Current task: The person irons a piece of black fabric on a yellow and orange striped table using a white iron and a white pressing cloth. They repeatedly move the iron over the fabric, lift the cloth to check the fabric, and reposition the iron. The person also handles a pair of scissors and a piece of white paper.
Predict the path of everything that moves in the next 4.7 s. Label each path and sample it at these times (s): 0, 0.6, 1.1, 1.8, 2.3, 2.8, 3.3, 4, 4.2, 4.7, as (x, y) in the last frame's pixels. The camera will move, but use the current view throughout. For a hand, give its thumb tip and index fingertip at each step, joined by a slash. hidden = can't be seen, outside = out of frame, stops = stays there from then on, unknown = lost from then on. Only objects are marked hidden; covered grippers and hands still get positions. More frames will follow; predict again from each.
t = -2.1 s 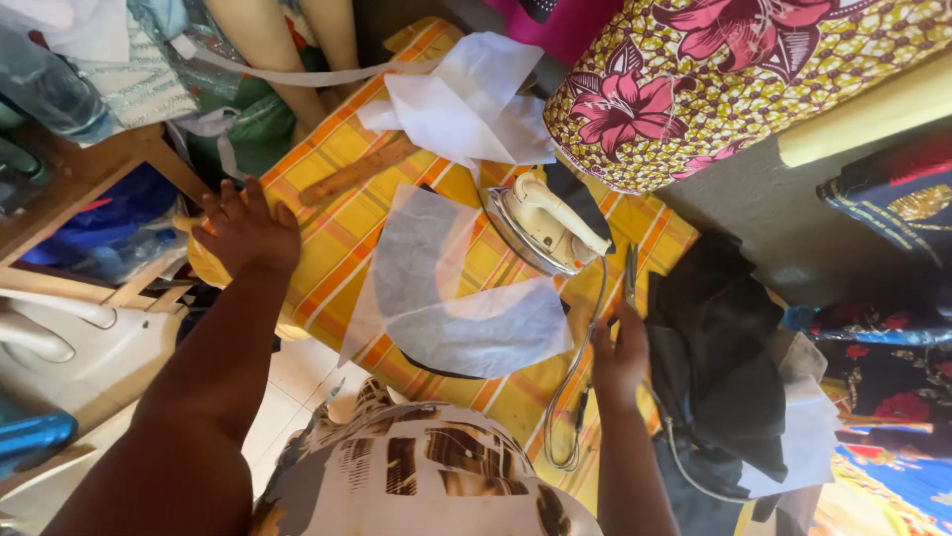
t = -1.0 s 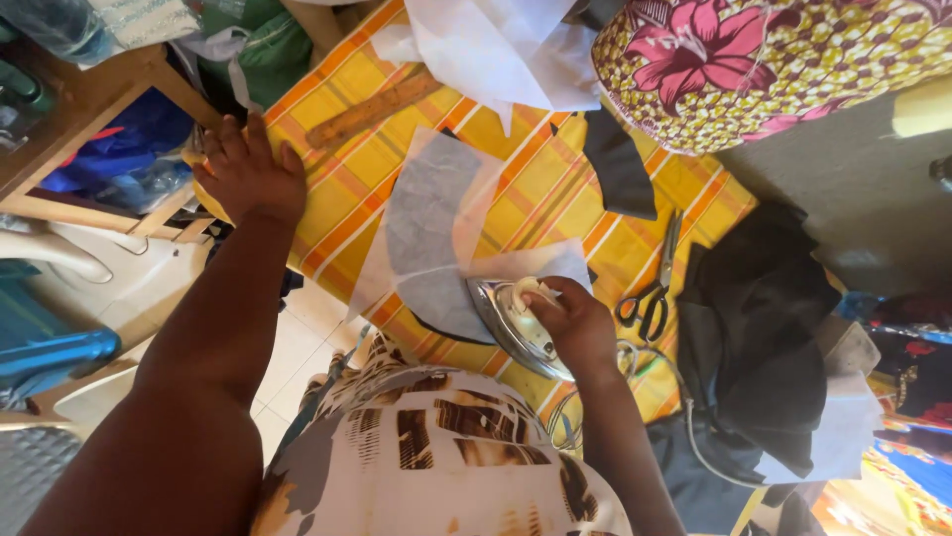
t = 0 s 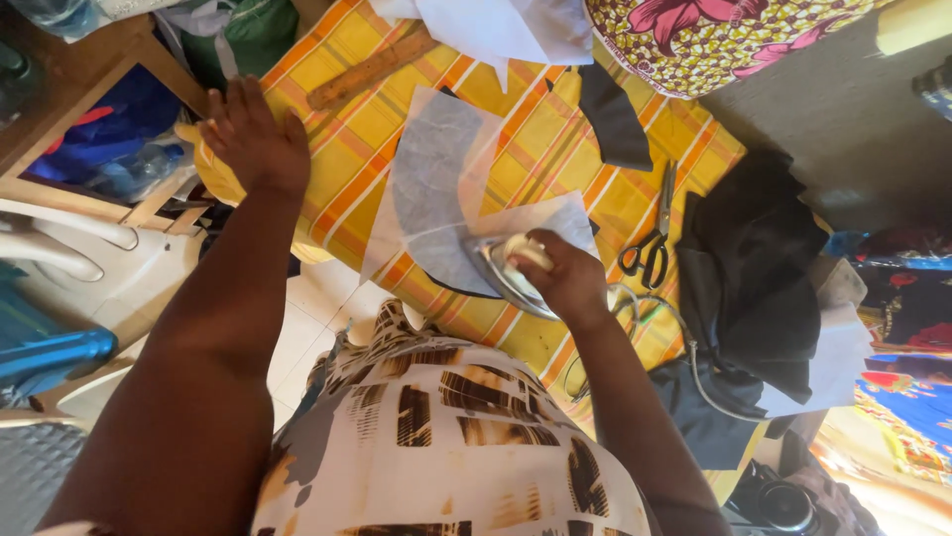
white electric iron: (515, 274) (597, 246) (585, 251) (585, 277) (576, 284) (563, 271) (530, 282) (506, 271) (500, 271) (479, 276)
left hand: (287, 112)/(249, 78) (464, 287)/(464, 278) (462, 284)/(465, 276) (463, 285)/(464, 276) (463, 285)/(467, 275) (463, 283)/(465, 276) (461, 285)/(464, 278) (434, 304)/(437, 293) (430, 307)/(436, 297) (418, 310)/(423, 300)
right hand: (514, 261)/(533, 235) (617, 195)/(637, 206) (586, 207)/(606, 203) (620, 231)/(621, 242) (605, 236)/(615, 241) (566, 233)/(568, 225) (514, 261)/(517, 239) (488, 248)/(493, 227) (483, 259)/(484, 234) (466, 265)/(465, 240)

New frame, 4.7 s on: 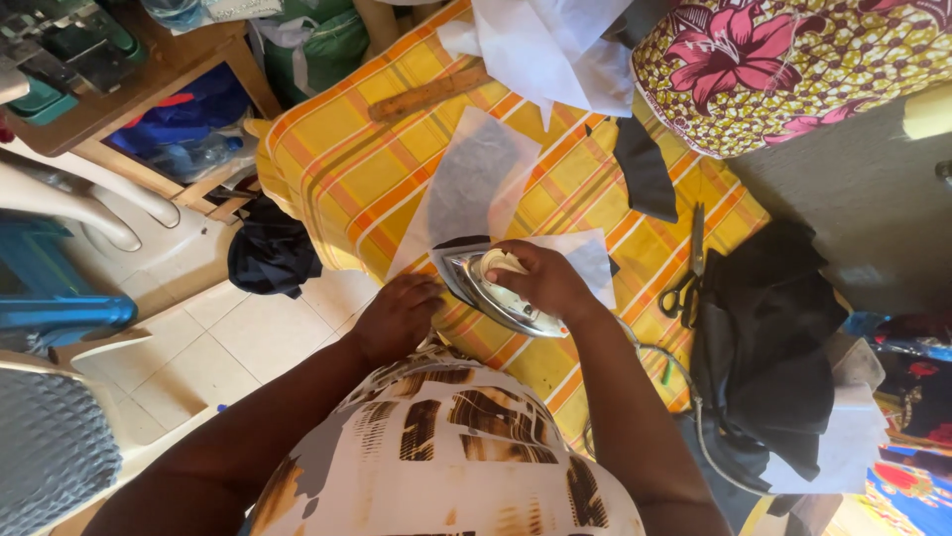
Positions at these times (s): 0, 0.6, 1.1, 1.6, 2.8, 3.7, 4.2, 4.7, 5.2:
white electric iron: (498, 290) (483, 301) (572, 304) (620, 281) (519, 277) (517, 284) (485, 305) (566, 321) (623, 267)
left hand: (436, 313)/(441, 305) (429, 294)/(430, 269) (475, 348)/(481, 295) (470, 344)/(483, 294) (441, 328)/(457, 282) (426, 312)/(434, 285) (424, 279)/(430, 275) (518, 287)/(534, 262) (530, 317)/(538, 265)
right hand: (489, 276)/(492, 254) (461, 286)/(468, 257) (570, 260)/(598, 262) (661, 230)/(671, 237) (498, 262)/(514, 234) (503, 271)/(514, 250) (474, 310)/(476, 283) (564, 298)/(585, 276) (645, 226)/(661, 224)

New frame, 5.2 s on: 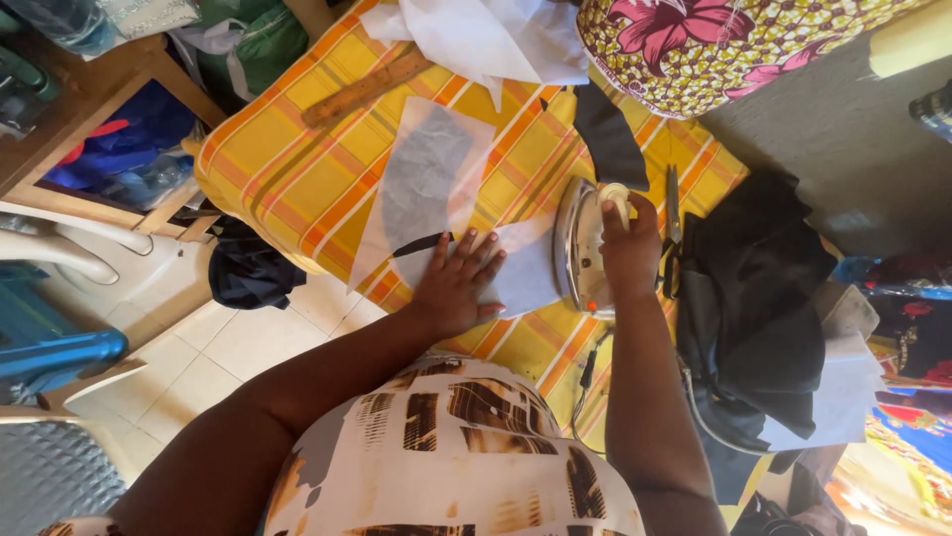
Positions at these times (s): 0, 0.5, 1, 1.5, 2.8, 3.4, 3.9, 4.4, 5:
white electric iron: (591, 247) (575, 249) (581, 258) (498, 276) (485, 333) (490, 331) (490, 331) (493, 332) (482, 336)
sheer white cloth piece: (427, 176) (427, 176) (427, 176) (427, 176) (420, 184) (415, 191) (414, 194) (408, 186) (408, 186)
left hand: (501, 311)/(503, 255) (499, 313)/(502, 254) (488, 320)/(491, 262) (434, 339)/(435, 294) (364, 292)/(361, 293) (355, 295)/(353, 295) (363, 299)/(362, 299) (351, 284)/(334, 262) (390, 209)/(367, 176)
right hand: (607, 202)/(626, 197) (580, 204)/(596, 199) (593, 210)/(608, 213) (479, 271)/(486, 239) (468, 316)/(486, 291) (481, 311)/(497, 288) (479, 310)/(496, 288) (484, 307)/(501, 288) (471, 331)/(480, 298)

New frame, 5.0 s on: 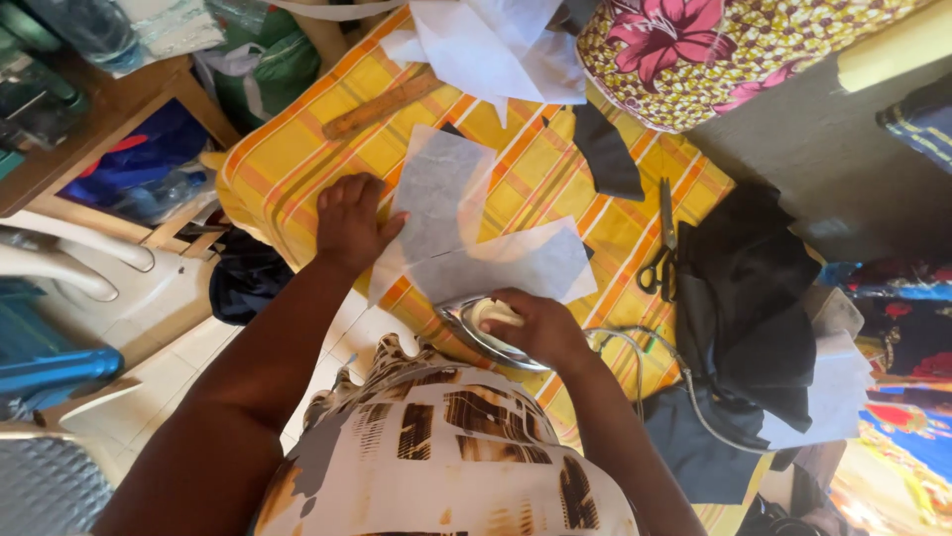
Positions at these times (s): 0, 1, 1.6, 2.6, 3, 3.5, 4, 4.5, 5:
white electric iron: (494, 331) (578, 248) (567, 327) (439, 219) (427, 249) (418, 254) (459, 320) (481, 286) (451, 212)
left hand: (402, 215)/(380, 184) (407, 220)/(380, 181) (407, 219)/(379, 185) (373, 198)/(375, 184) (372, 190)/(378, 186) (382, 200)/(377, 189) (392, 209)/(386, 210) (389, 208)/(388, 199) (386, 215)/(398, 204)
right hand: (484, 325)/(491, 295) (591, 204)/(607, 199) (571, 295)/(587, 285) (432, 171)/(449, 162) (418, 219)/(430, 200) (405, 223)/(422, 201) (456, 315)/(459, 281) (488, 271)/(499, 241) (461, 168)/(481, 147)

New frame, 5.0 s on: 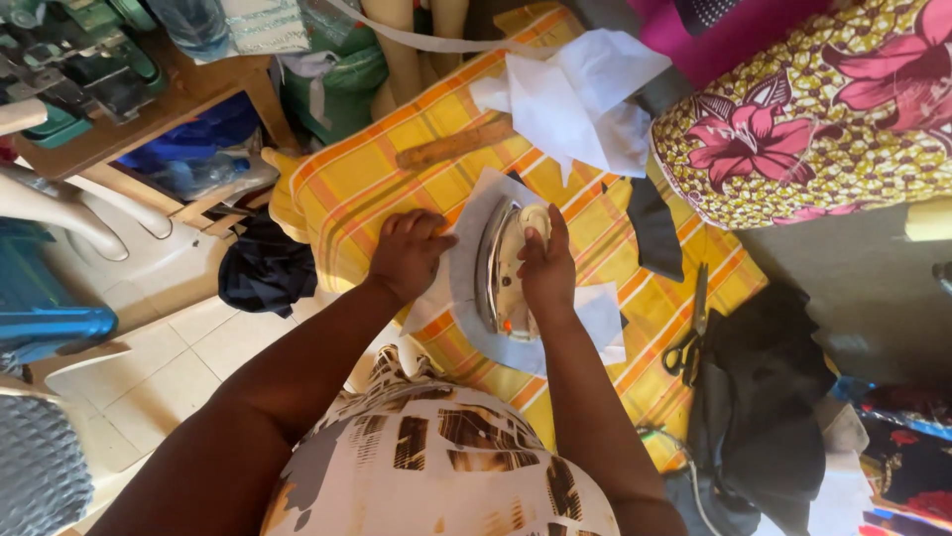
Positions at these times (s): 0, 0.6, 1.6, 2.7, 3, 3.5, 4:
white electric iron: (512, 268) (509, 217) (509, 249) (473, 298) (475, 254) (496, 361) (579, 367)
left hand: (439, 251)/(453, 242) (435, 255)/(449, 242) (432, 248)/(443, 237) (437, 241)/(446, 223) (434, 241)/(441, 219) (436, 248)/(445, 245) (433, 248)/(445, 245)
right hand: (533, 230)/(553, 211) (518, 173)/(529, 147) (507, 207)/(512, 186) (482, 251)/(499, 229) (478, 204)/(497, 183) (491, 338)/(504, 299) (614, 339)/(633, 328)

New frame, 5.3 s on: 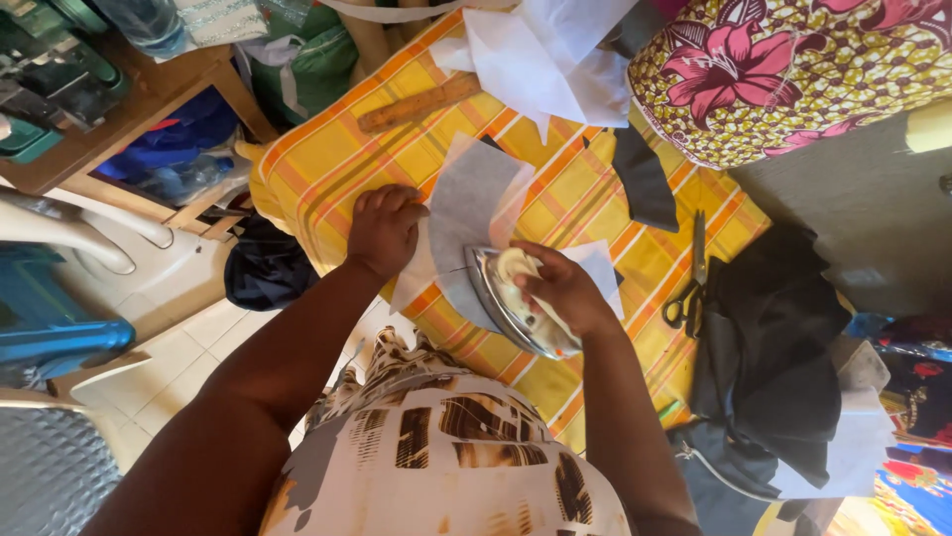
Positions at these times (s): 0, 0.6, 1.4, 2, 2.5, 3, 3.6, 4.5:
white electric iron: (521, 301) (471, 324) (615, 290) (573, 303) (510, 239) (507, 169) (468, 265) (631, 308)
left hand: (414, 219)/(424, 215) (427, 218)/(423, 201) (519, 285)/(499, 231) (488, 313)/(477, 260) (460, 337)/(456, 274) (452, 340)/(446, 280) (449, 337)/(416, 263) (444, 340)/(419, 269)
right hand: (515, 281)/(516, 246) (463, 313)/(453, 275) (644, 253)/(662, 247) (567, 295)/(569, 268) (507, 200)/(522, 180) (512, 110)/(535, 110) (456, 223)/(471, 199) (662, 269)/(678, 266)

